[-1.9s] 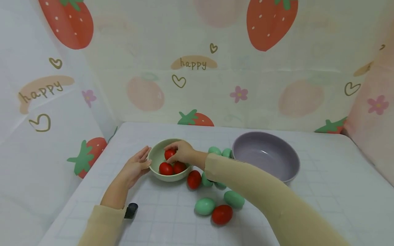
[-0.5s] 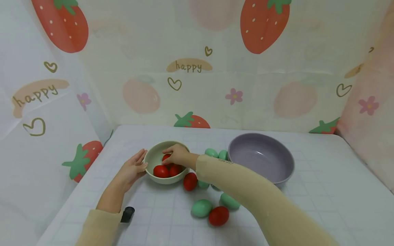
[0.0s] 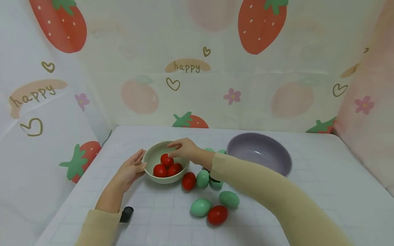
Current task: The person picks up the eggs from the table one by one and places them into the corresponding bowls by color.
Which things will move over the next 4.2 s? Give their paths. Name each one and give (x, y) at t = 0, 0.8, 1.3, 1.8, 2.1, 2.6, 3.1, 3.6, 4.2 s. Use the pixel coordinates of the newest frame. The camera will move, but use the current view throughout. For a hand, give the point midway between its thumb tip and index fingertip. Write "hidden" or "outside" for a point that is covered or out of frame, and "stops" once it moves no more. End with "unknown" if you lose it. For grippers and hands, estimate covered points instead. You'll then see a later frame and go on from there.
red egg: hidden (208, 168) (208, 165) (209, 165) (206, 165) (207, 163) (206, 161) (204, 154) (203, 149)
mint green egg: (229, 200) (229, 200) (229, 200) (227, 197) (227, 194) stops
right hand: (168, 149) (197, 154) (201, 159) (204, 159) (203, 160) (203, 161) (202, 157) (201, 151) (198, 143)

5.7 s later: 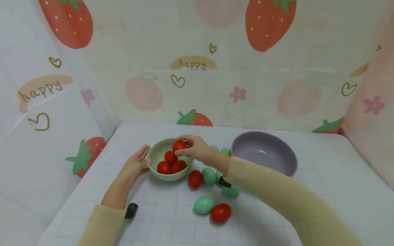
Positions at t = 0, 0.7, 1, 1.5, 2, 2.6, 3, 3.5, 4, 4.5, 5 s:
red egg: (179, 147) (167, 150) (164, 149) (164, 150) (164, 153) (163, 157) stops
right hand: (175, 144) (162, 146) (160, 146) (159, 146) (159, 150) (158, 153) (161, 149) (167, 143) (184, 150) (197, 170) (210, 194)

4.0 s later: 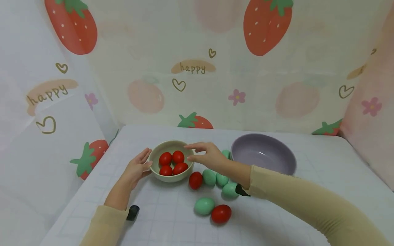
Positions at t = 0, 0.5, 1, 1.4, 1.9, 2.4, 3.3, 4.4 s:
red egg: (221, 214) (221, 214) (221, 214) (221, 214) (222, 216) (223, 216) (221, 199) (220, 173)
right hand: (184, 151) (198, 171) (210, 195) (213, 204) (216, 211) (216, 211) (216, 198) (212, 161)

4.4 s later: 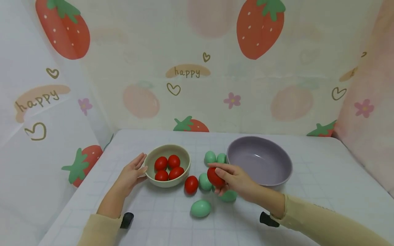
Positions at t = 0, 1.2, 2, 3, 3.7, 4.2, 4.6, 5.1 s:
red egg: (216, 177) (200, 166) (186, 160) (168, 157) (164, 163) (163, 164) (165, 163) (167, 164)
right hand: (208, 165) (192, 162) (179, 157) (162, 153) (160, 159) (160, 161) (163, 158) (174, 154)

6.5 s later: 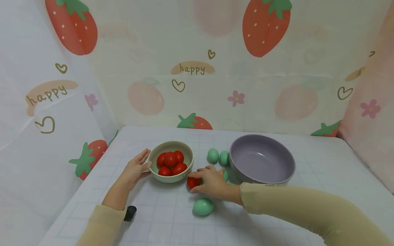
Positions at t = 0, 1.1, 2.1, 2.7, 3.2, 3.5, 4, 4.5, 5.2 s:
red egg: (193, 182) (194, 180) (198, 162) (188, 157) (181, 157) (177, 161) (175, 166) (173, 168) (171, 168)
right hand: (188, 180) (187, 179) (190, 160) (181, 155) (176, 155) (174, 160) (173, 167) (172, 169) (172, 164)

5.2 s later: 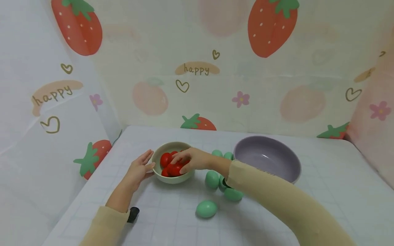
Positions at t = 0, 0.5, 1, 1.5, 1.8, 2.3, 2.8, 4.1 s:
mint green egg: (206, 209) (206, 209) (206, 209) (206, 209) (206, 209) (206, 209) (206, 209) (215, 208)
left hand: (155, 154) (152, 154) (156, 154) (171, 159) (184, 170) (197, 187) (204, 196) (214, 201)
right hand: (175, 165) (202, 151) (244, 141) (271, 140) (281, 143) (287, 153) (285, 154) (286, 157)

